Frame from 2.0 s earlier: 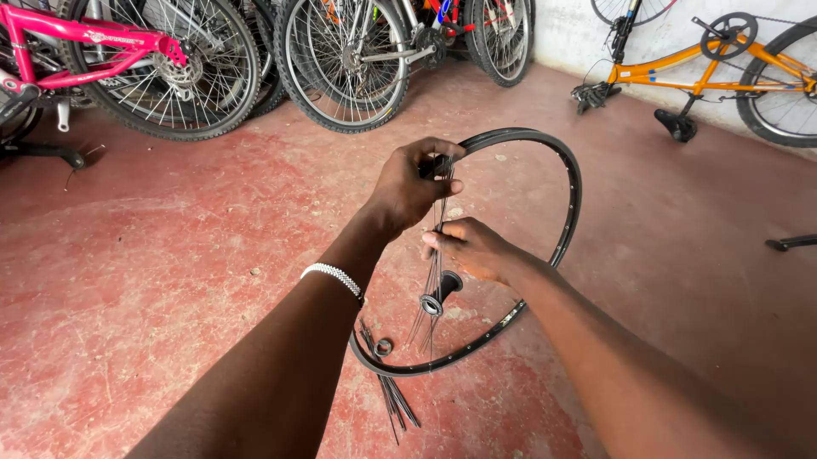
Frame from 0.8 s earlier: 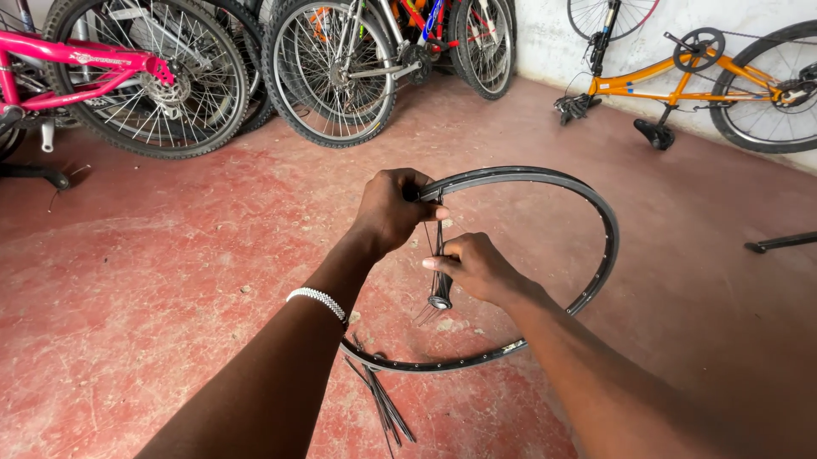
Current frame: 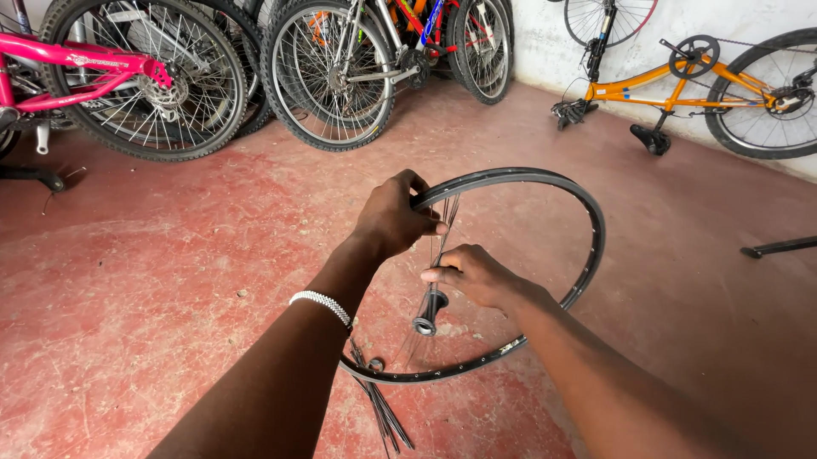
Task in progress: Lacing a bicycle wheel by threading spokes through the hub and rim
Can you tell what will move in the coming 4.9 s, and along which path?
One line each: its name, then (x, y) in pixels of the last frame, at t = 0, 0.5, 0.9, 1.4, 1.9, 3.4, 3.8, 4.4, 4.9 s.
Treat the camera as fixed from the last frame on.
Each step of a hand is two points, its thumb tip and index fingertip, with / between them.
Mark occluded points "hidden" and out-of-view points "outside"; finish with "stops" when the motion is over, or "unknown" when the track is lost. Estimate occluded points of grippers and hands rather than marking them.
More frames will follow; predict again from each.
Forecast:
black bicycle rim: (471, 274) (463, 274) (460, 276) (461, 276) (446, 275) (449, 294) (433, 273) (443, 279) (446, 278)
black wheel hub with spokes: (430, 311) (432, 312) (443, 326) (443, 325) (468, 278) (455, 304) (472, 302) (426, 335) (459, 313)
left hand: (444, 229)/(427, 199) (431, 222)/(429, 218) (432, 219)/(425, 210) (444, 205)/(430, 197) (432, 184)/(440, 186) (438, 321)/(448, 291) (417, 224)/(422, 202) (461, 231)/(459, 221) (463, 229)/(461, 225)
right hand: (427, 276)/(457, 289) (434, 277)/(451, 286) (439, 268)/(455, 278) (455, 257)/(458, 279) (485, 217)/(479, 251) (504, 201)/(498, 240) (460, 248)/(463, 274) (441, 262)/(452, 282) (454, 251)/(459, 248)

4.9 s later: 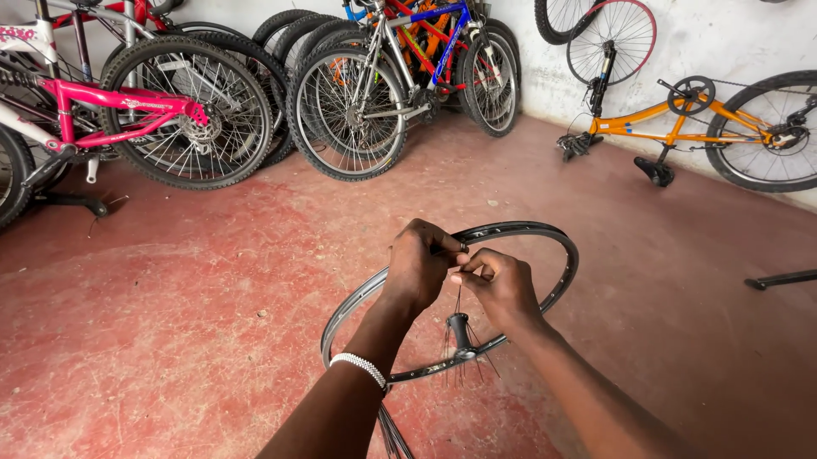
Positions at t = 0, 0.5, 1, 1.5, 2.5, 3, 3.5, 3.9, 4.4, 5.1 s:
black wheel hub with spokes: (461, 335) (444, 358) (447, 350) (469, 347) (447, 349) (438, 350) (469, 335) (451, 348) (463, 347) (459, 351)
thin metal spoke: hidden hidden hidden hidden (453, 294) (434, 311) (455, 299) stops
thin metal spoke: hidden hidden hidden hidden (475, 303) (456, 295) (468, 299) stops
left hand: (464, 261)/(463, 257) (462, 263)/(465, 257) (466, 263)/(469, 257) (471, 257)/(470, 254) (465, 259)/(463, 256) (467, 260)/(469, 255) (454, 272)/(465, 246) (446, 273)/(464, 250) stops
right hand: (457, 280)/(461, 277) (455, 294)/(452, 287) (457, 291)/(459, 287) (475, 286)/(472, 284) (490, 274)/(488, 284) (451, 280)/(449, 286) (465, 288)/(454, 298) (467, 292)/(460, 295) (465, 288)/(455, 299) (465, 290)/(456, 301)

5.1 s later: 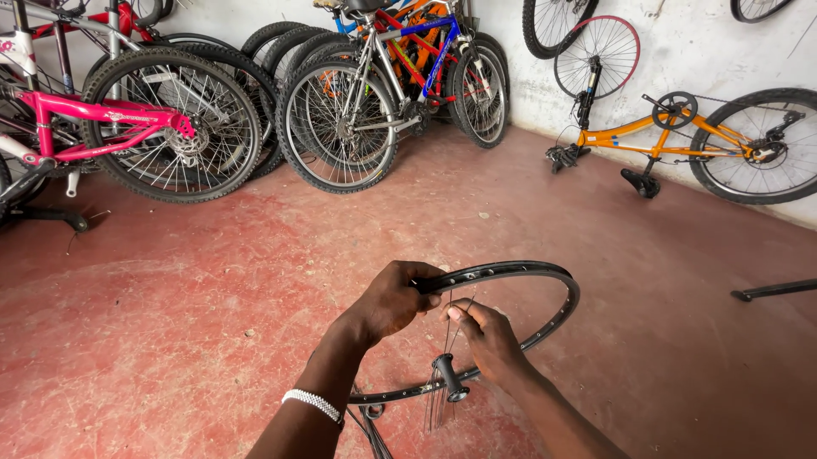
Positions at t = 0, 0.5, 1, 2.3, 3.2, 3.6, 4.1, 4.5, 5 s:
black bicycle rim: (451, 331) (441, 331) (442, 328) (437, 327) (441, 330) (436, 327) (443, 325) stops
black wheel hub with spokes: (449, 377) (434, 370) (431, 368) (436, 366) (433, 370) (455, 356) (448, 342) (440, 336) (440, 348)
thin metal spoke: (448, 324) (432, 322) (429, 320) (431, 318) (430, 320) (440, 311) (443, 298) (430, 289) (421, 293)
thin metal spoke: (461, 321) (445, 314) (462, 315) (471, 312) (464, 316) (471, 310) (477, 299) (480, 284) (476, 284)
left hand: (434, 303)/(448, 293) (438, 297)/(435, 287) (434, 291)/(420, 291) (431, 290)/(419, 288) (434, 294)/(424, 288) (435, 289)/(423, 283) (451, 289)/(448, 270) (441, 247)/(435, 245) (447, 252)/(433, 264)
right hand: (455, 313)/(446, 323) (446, 308)/(438, 306) (468, 298)/(463, 319) (479, 293)/(474, 314) (475, 294)/(465, 312) (481, 282)/(476, 298) (450, 299)/(484, 290) (455, 275)/(476, 274) (508, 249)/(492, 266)

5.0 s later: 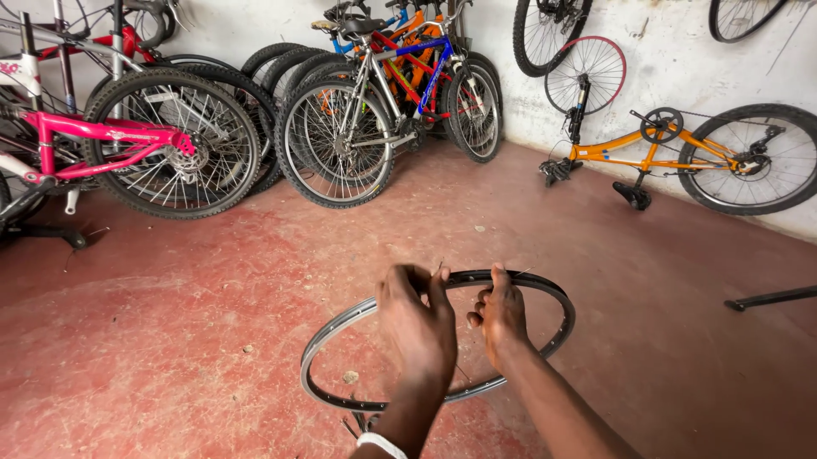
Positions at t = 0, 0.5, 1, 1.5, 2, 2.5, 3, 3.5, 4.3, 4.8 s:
black bicycle rim: (438, 338) (422, 345) (413, 354) (411, 349) (409, 350) stops
black wheel hub with spokes: (435, 367) (435, 379) (431, 398) (414, 402) (412, 400) (409, 407) stops
thin metal spoke: (416, 312) (408, 316) (399, 321) (385, 313) (379, 313) (375, 320) (373, 313) stops
thin metal spoke: (471, 302) (468, 302) (448, 315) (439, 311) (435, 306) (431, 313) (434, 299) stops
small silver spoke nipples: hidden hidden hidden (480, 316) (497, 319) (488, 282) (478, 243) (482, 250) (484, 247) hidden
left hand: (442, 271)/(428, 283) (463, 323)/(461, 309) (442, 281)/(452, 295) (428, 279)/(442, 294) (417, 281)/(433, 281) (414, 287)/(432, 285) (411, 281)/(434, 283) (411, 279)/(434, 283) (411, 281)/(433, 288) (413, 283)/(435, 290)
right hand: (502, 266)/(486, 284) (485, 266)/(471, 284) (451, 257)/(448, 290) (452, 260)/(454, 295) (487, 308)/(468, 305) (493, 250)/(494, 252) (456, 219)/(460, 233) (462, 233)/(461, 241) (458, 230)/(461, 236) (461, 236)/(461, 239)

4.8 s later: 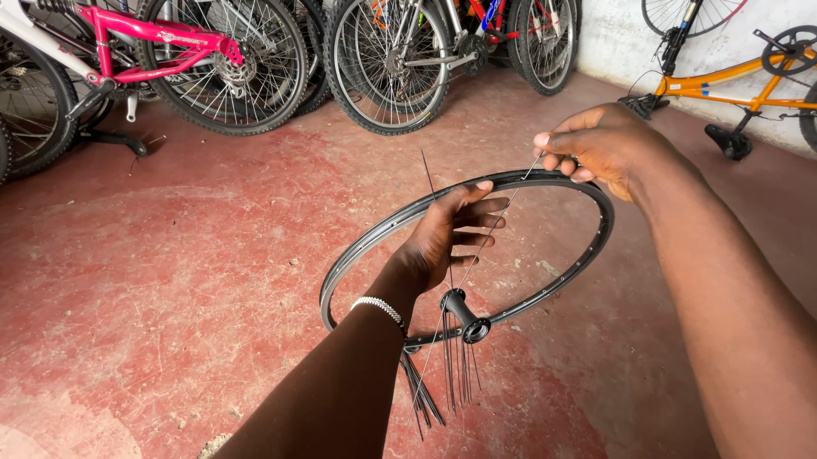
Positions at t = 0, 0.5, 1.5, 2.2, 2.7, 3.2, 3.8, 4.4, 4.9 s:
right hand: (542, 144)/(541, 148) (541, 146)/(543, 150) (535, 144)/(550, 155) (531, 138)/(557, 160) (532, 136)/(555, 141) (544, 138)/(545, 140) (539, 142)/(569, 144) (544, 150)/(544, 145) (543, 150)/(559, 149)

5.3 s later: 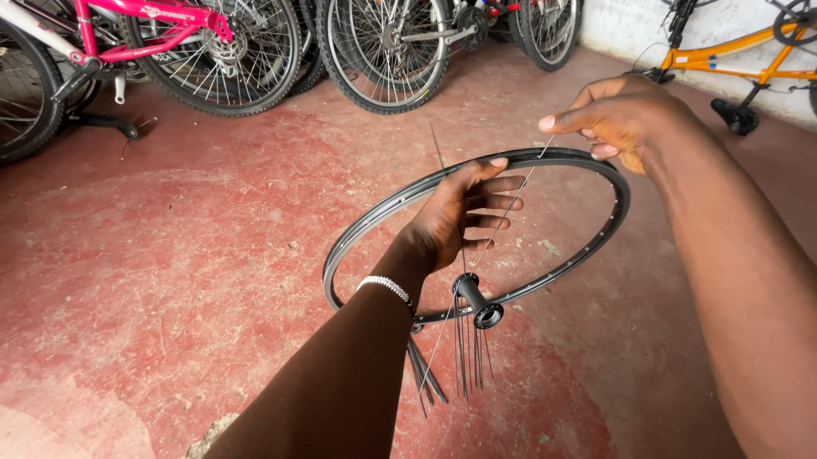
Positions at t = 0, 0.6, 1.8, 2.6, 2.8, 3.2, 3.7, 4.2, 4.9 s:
thin metal spoke: (449, 199) (450, 201) (458, 198) (467, 197) (467, 196) (469, 195) (469, 196) (469, 199) (471, 203)
thin metal spoke: (513, 201) (514, 203) (522, 204) (521, 217) (522, 214) stops
left hand: (494, 161)/(521, 186) (495, 164)/(523, 186) (504, 161)/(532, 187) (522, 167)/(537, 190) (524, 166)/(538, 188) (526, 168)/(537, 191) (518, 165)/(533, 196) (519, 168)/(533, 199) (523, 170)/(541, 201)
right hand: (549, 127)/(579, 124) (551, 130)/(562, 122) (553, 75)/(527, 68) (462, 117)/(463, 119) (464, 104)/(467, 111) (452, 103)/(464, 111) (455, 110)/(476, 109) (457, 109)/(476, 106) (458, 120)/(481, 117)

